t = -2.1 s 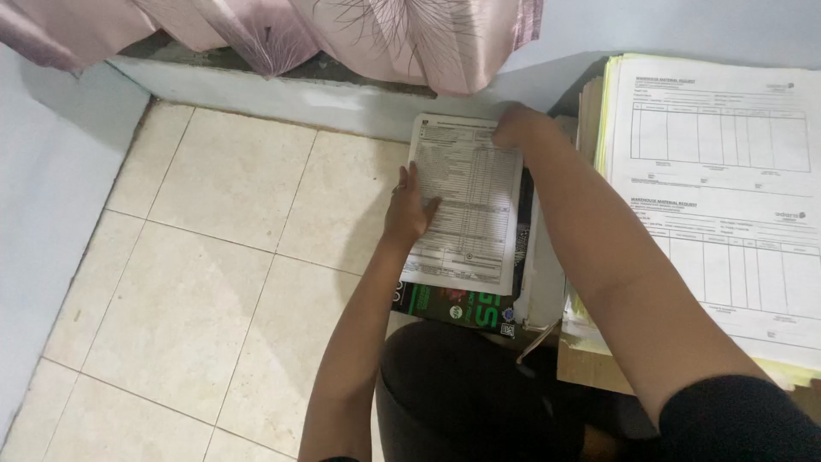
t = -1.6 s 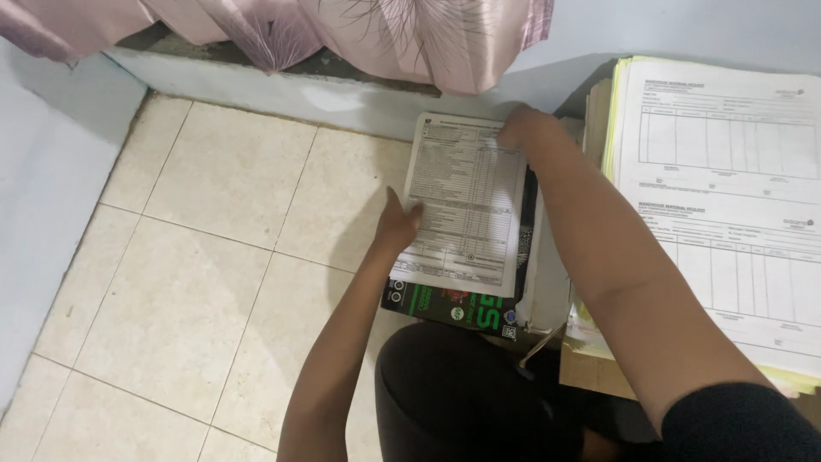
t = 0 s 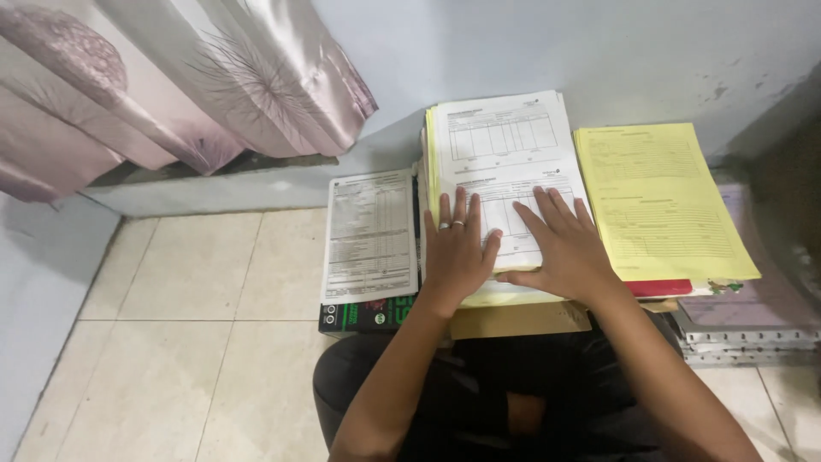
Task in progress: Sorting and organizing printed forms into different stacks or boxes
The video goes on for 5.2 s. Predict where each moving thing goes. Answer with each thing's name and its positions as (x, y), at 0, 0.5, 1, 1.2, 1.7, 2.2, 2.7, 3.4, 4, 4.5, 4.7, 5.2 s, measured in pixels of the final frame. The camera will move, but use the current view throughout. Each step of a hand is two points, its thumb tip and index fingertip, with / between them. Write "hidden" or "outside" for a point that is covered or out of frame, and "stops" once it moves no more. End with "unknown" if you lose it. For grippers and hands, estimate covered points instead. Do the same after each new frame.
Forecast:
white form with two tables: (508, 177) (508, 177) (508, 177) (508, 177) (503, 188) (505, 190) (504, 189) (445, 206) (371, 246) (374, 240) stops
left hand: (498, 233)/(474, 196) (500, 234)/(474, 197) (509, 252)/(473, 206) (506, 262)/(472, 211) (506, 274)/(473, 217) (488, 272)/(477, 223) (455, 244)/(473, 225) (398, 205)/(396, 207) (330, 263)/(321, 251) (337, 249)/(333, 237) (336, 247)/(332, 236) (342, 245)/(318, 230)
right hand: (502, 281)/(517, 207) (501, 275)/(518, 207) (503, 280)/(514, 210) (502, 278)/(510, 213) (508, 270)/(515, 216) (518, 239)/(525, 215) (529, 258)/(530, 218) (490, 277)/(457, 268) (430, 276)/(426, 246) (426, 272)/(425, 244) stops

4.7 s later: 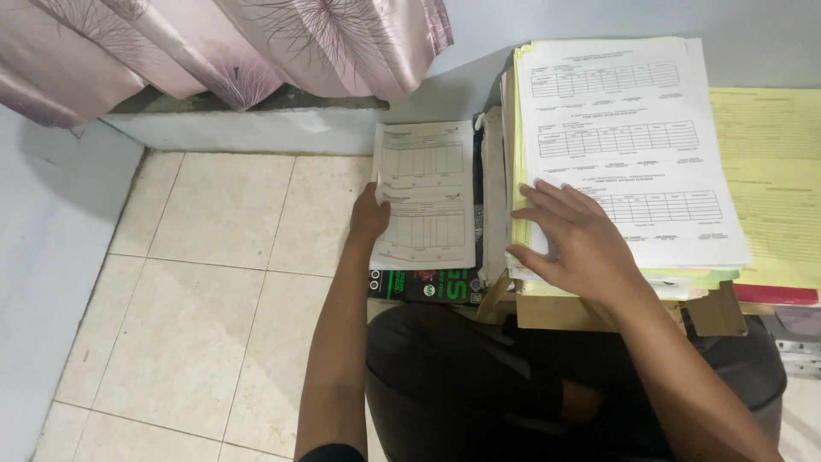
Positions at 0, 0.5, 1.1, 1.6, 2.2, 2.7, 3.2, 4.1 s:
white form with three tables: (626, 151) (626, 151) (626, 151) (626, 151) (626, 151) (622, 146) (624, 149) (663, 233)
left hand: (384, 200)/(379, 186) (390, 198)/(363, 178) (392, 206)/(369, 178) (399, 206)/(372, 186) (569, 231)/(558, 156) (636, 273)/(646, 244) (616, 242)/(617, 233) (603, 323)/(585, 262)
right hand: (514, 250)/(514, 217) (512, 249)/(514, 217) (512, 250)/(514, 217) (511, 256)/(513, 221) (617, 225)/(591, 196) (771, 275)/(768, 241) (785, 259)/(783, 229) (769, 197)/(762, 152)

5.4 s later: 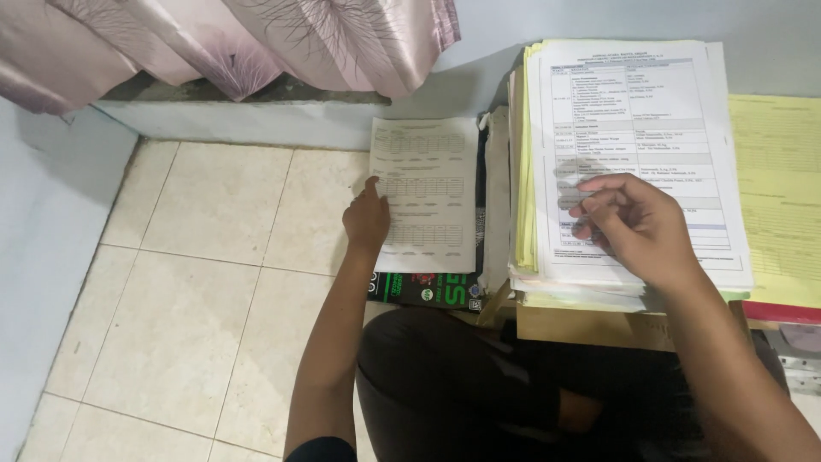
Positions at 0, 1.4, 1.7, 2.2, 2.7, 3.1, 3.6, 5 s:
white schedule sheet with blue bands: (635, 157) (635, 157) (635, 157) (635, 157) (681, 188) (668, 179) (685, 193) (618, 235)
left hand: (381, 201)/(374, 180) (393, 187)/(360, 171) (523, 202)/(490, 142) (623, 292)/(636, 256) (625, 285)/(622, 286) (624, 291)/(621, 253) (607, 294)/(621, 285) (523, 261)/(479, 220)
right hand: (593, 206)/(584, 191) (587, 211)/(578, 193) (592, 207)/(582, 194) (687, 219)/(684, 220) (800, 280)/(786, 280) (781, 278)/(768, 276) (786, 273)/(769, 248) (701, 181)/(682, 154)

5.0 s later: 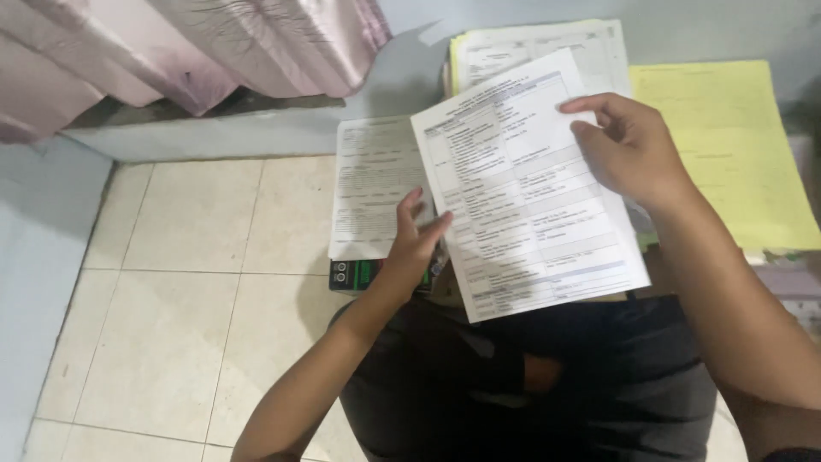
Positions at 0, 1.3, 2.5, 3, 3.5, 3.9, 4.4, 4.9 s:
white schedule sheet with blue bands: (529, 187) (394, 191) (395, 192) hidden hidden hidden hidden hidden
stack of white printed forms: hidden hidden (392, 189) (364, 208) (298, 170) (489, 87) (683, 63) (625, 99)
left hand: (450, 218)/(420, 191) (354, 186)/(328, 166) (357, 184)/(349, 174) (323, 205)/(320, 188) (255, 189)/(224, 161) (434, 121)/(357, 99) (420, 96)/(459, 69) (470, 118)/(462, 100)
right hand: (580, 131)/(563, 111) (522, 141)/(518, 135) (522, 142)/(519, 137) (529, 138)/(524, 137) (505, 179)/(499, 164) (614, 164)/(601, 138) outside (745, 123)/(743, 104)

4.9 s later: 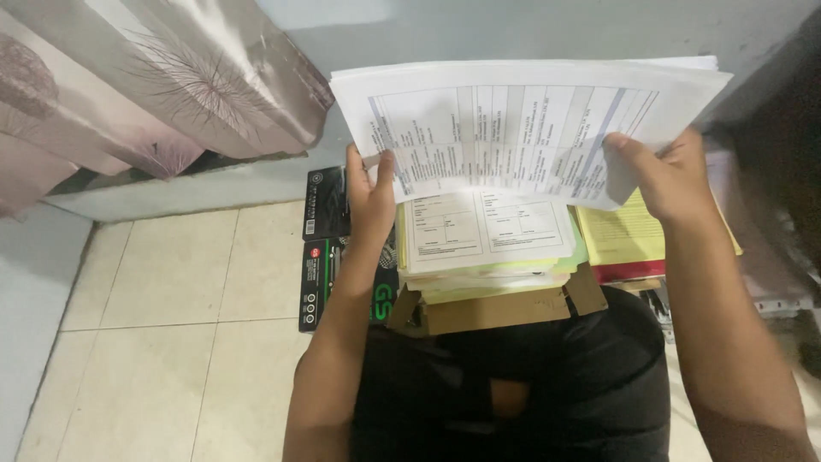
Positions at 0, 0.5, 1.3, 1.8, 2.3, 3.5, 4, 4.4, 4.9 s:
stack of white printed forms: (520, 131) (520, 123) (520, 115) (514, 130) (517, 125) (411, 187) (319, 213) (335, 232) (337, 230)
left hand: (390, 157)/(383, 142) (391, 161)/(375, 135) (394, 146)/(387, 134) (381, 152)/(380, 130) (392, 162)/(386, 146) (330, 210)/(341, 200) (287, 245)/(274, 218) (303, 248)/(296, 229) (307, 239)/(293, 227)
right hand: (622, 143)/(620, 128) (611, 157)/(611, 133) (617, 148)/(642, 121) (607, 145)/(619, 127) (603, 156)/(608, 141) (473, 244)/(480, 221) (437, 286)/(450, 217) (463, 211)/(478, 173) (456, 220)/(464, 194)

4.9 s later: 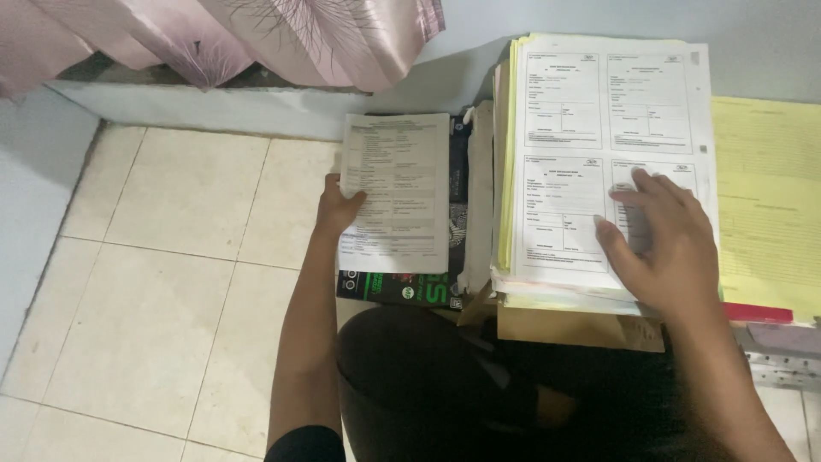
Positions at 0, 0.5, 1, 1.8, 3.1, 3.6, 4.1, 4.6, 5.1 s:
stack of white printed forms: (395, 193) (407, 189) (408, 189) (416, 213) (416, 213) hidden hidden hidden hidden
white form with four panels: (609, 157) (609, 157) (609, 157) (614, 158) (552, 223) (404, 182) (405, 191) stops
left hand: (361, 196)/(344, 179) (372, 192)/(356, 173) (361, 184)/(346, 177) (621, 316)/(632, 234) (519, 335)/(516, 333) (381, 261)/(390, 254) (383, 264)/(391, 246) (397, 271)/(398, 241) (396, 267)/(400, 242)
right hand: (603, 230)/(618, 198) (601, 229)/(615, 198) (602, 226)/(616, 195) (744, 221)/(749, 204) (651, 165)/(674, 109) (467, 144)/(461, 108) (474, 145)/(465, 129) stops

